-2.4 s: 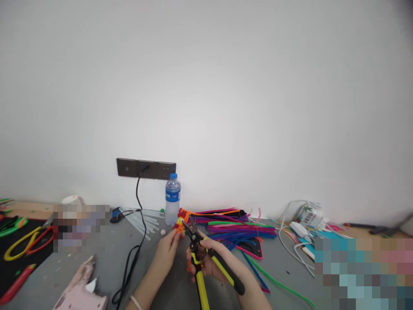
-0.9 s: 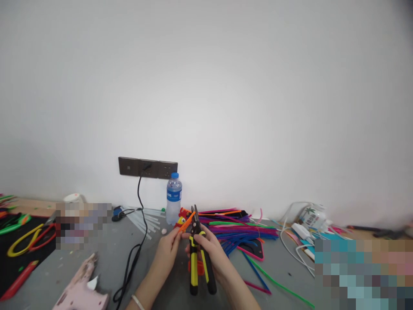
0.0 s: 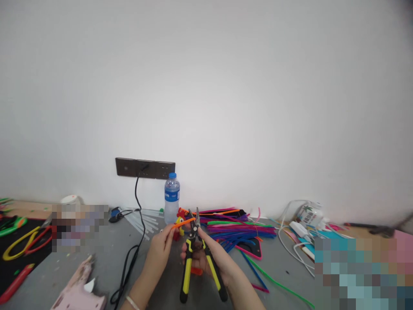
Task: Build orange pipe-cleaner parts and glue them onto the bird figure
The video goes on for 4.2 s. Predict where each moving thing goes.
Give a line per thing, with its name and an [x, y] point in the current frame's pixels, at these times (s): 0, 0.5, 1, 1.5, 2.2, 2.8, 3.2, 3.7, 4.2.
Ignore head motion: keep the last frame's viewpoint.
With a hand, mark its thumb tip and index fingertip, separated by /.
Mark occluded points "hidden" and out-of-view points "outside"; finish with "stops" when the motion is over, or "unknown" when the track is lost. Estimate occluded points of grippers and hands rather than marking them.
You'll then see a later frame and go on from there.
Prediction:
yellow and black pliers: [197, 250] [211, 242] [276, 234] [268, 251] stops
orange pipe cleaner: [184, 223] [180, 219] [188, 236] [190, 235] stops
orange pipe cleaner: hidden hidden hidden hidden [220, 226] [234, 225] [215, 230] [208, 235] [208, 237]
orange pipe-cleaner roll: [196, 270] [196, 270] [196, 270] [196, 270] [198, 267] [196, 263] [192, 244] stops
left hand: [174, 230]/[180, 230] [173, 229]/[178, 232] [180, 241]/[188, 234] [182, 239]/[183, 244] [197, 268]/[196, 253] [195, 273]/[193, 259] [193, 248]/[190, 241] [193, 247]/[190, 240] [192, 245]/[190, 239]
right hand: [197, 226]/[184, 231] [204, 221]/[198, 222] [261, 225]/[269, 218] [246, 219]/[246, 217] [226, 216]/[219, 221] [235, 213]/[229, 220] [207, 231]/[205, 228] [197, 238]/[200, 240] [197, 240]/[200, 244]

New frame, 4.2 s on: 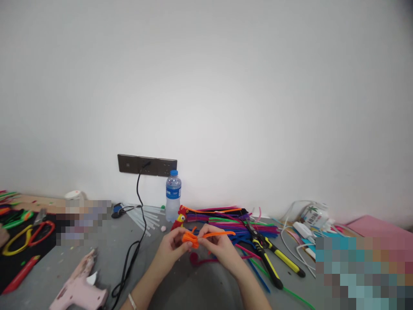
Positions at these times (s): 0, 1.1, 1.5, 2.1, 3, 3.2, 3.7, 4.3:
orange pipe cleaner: [209, 235] [206, 242] [206, 245] [207, 250] [197, 243] stops
orange pipe-cleaner roll: [190, 242] [191, 242] [192, 248] [195, 257] [191, 270] stops
left hand: [193, 242]/[191, 237] [190, 237]/[190, 238] [192, 240]/[192, 243] [195, 248]/[194, 254] [189, 237]/[188, 246] [189, 238]/[186, 247] [191, 240]/[191, 242] [199, 256]/[194, 263]
right hand: [197, 238]/[200, 241] [197, 246]/[199, 246] [198, 247]/[200, 252] [203, 255]/[207, 257] [189, 241]/[191, 246] [189, 241]/[193, 244] [191, 240]/[194, 244] [195, 248]/[195, 243]

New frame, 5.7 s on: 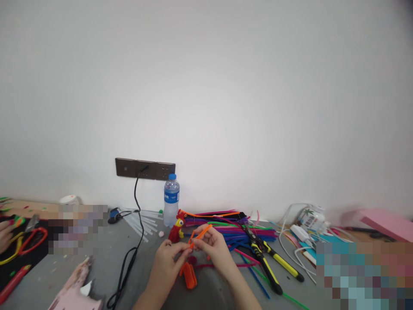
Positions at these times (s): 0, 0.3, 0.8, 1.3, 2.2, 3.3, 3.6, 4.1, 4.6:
orange pipe cleaner: [198, 237] [197, 237] [190, 246] [187, 244] [191, 255] [191, 239] [190, 239] [189, 240] [187, 242]
left hand: [189, 250]/[193, 253] [185, 240]/[185, 237] [185, 240]/[185, 244] [183, 239]/[182, 239] [193, 260]/[182, 246] [189, 248]/[190, 261] [184, 247]/[188, 255] [185, 247]/[188, 249] [189, 244]/[194, 247]
right hand: [194, 240]/[197, 235] [195, 237]/[199, 239] [187, 244]/[187, 251] [186, 244]/[188, 249] [192, 258]/[193, 257] [191, 243]/[193, 241] [189, 242]/[191, 241] [195, 234]/[196, 234] [189, 240]/[190, 240]

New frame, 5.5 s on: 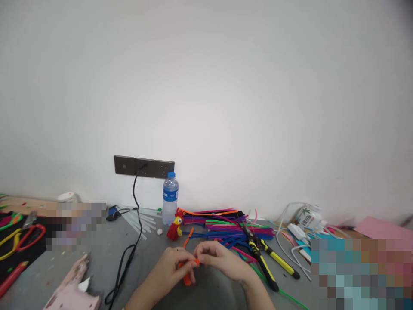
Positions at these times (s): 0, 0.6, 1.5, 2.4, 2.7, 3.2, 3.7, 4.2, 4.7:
orange pipe cleaner: [187, 241] [187, 241] [187, 241] [187, 241] [185, 254] [184, 247] [187, 232] [214, 228] [208, 230]
orange pipe cleaner: [196, 262] [182, 241] [183, 242] [175, 232] [178, 236] [178, 234] [173, 231] [178, 233] [182, 234]
left hand: [199, 259]/[199, 279] [184, 240]/[189, 243] [185, 244]/[186, 240] [177, 233]/[179, 233] [179, 237]/[183, 235] [180, 235]/[183, 234] [175, 231]/[179, 229] [178, 233]/[181, 233] [182, 237]/[180, 238]
right hand: [197, 257]/[197, 263] [187, 240]/[182, 237] [188, 237]/[188, 242] [193, 241]/[183, 239] [192, 246]/[185, 250] [192, 244]/[186, 244] [188, 239]/[185, 235] [217, 216]/[212, 227] [200, 230]/[201, 232]

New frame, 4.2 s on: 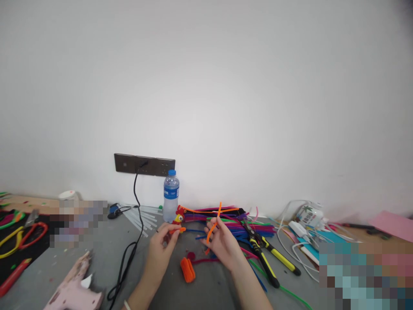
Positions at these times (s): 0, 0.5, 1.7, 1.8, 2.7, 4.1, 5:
orange pipe cleaner: [214, 225] [208, 227] [211, 237] [211, 236] [209, 239] [205, 239] [194, 233]
orange pipe cleaner: [178, 230] [183, 231] [186, 241] [187, 241] [191, 253] [184, 232] [189, 243]
left hand: [179, 231]/[182, 230] [182, 234]/[181, 235] [184, 236]/[182, 243] [185, 237]/[183, 244] [193, 248]/[188, 253] [186, 235]/[187, 241] [194, 250]/[192, 257]
right hand: [218, 214]/[212, 224] [200, 227]/[202, 229] [193, 241]/[195, 240] [193, 242]/[195, 241] [197, 257]/[198, 256] [185, 244]/[189, 245] [193, 237]/[194, 238]

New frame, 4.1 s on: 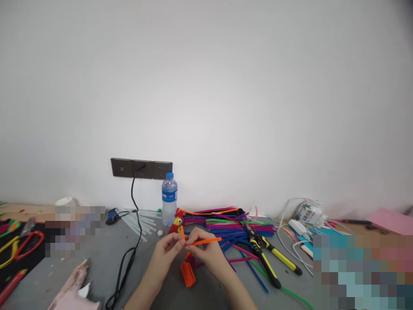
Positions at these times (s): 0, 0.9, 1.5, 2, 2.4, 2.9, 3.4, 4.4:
orange pipe cleaner: [203, 242] [193, 236] [192, 237] [199, 234] [200, 235] [198, 237] [196, 242] [195, 242]
orange pipe cleaner: [183, 235] [189, 246] [192, 254] [188, 245] [187, 243] [179, 238] [179, 241] [176, 238]
left hand: [186, 239]/[186, 244] [194, 254]/[192, 260] [194, 260]/[192, 265] [186, 246]/[188, 248] [185, 244]/[186, 249] [184, 240]/[184, 243] [185, 245]/[184, 247] [182, 240]/[182, 241]
right hand: [184, 247]/[188, 248] [192, 240]/[193, 241] [190, 245]/[190, 237] [192, 238]/[197, 239] [192, 237]/[196, 239] [186, 239]/[189, 245] stops

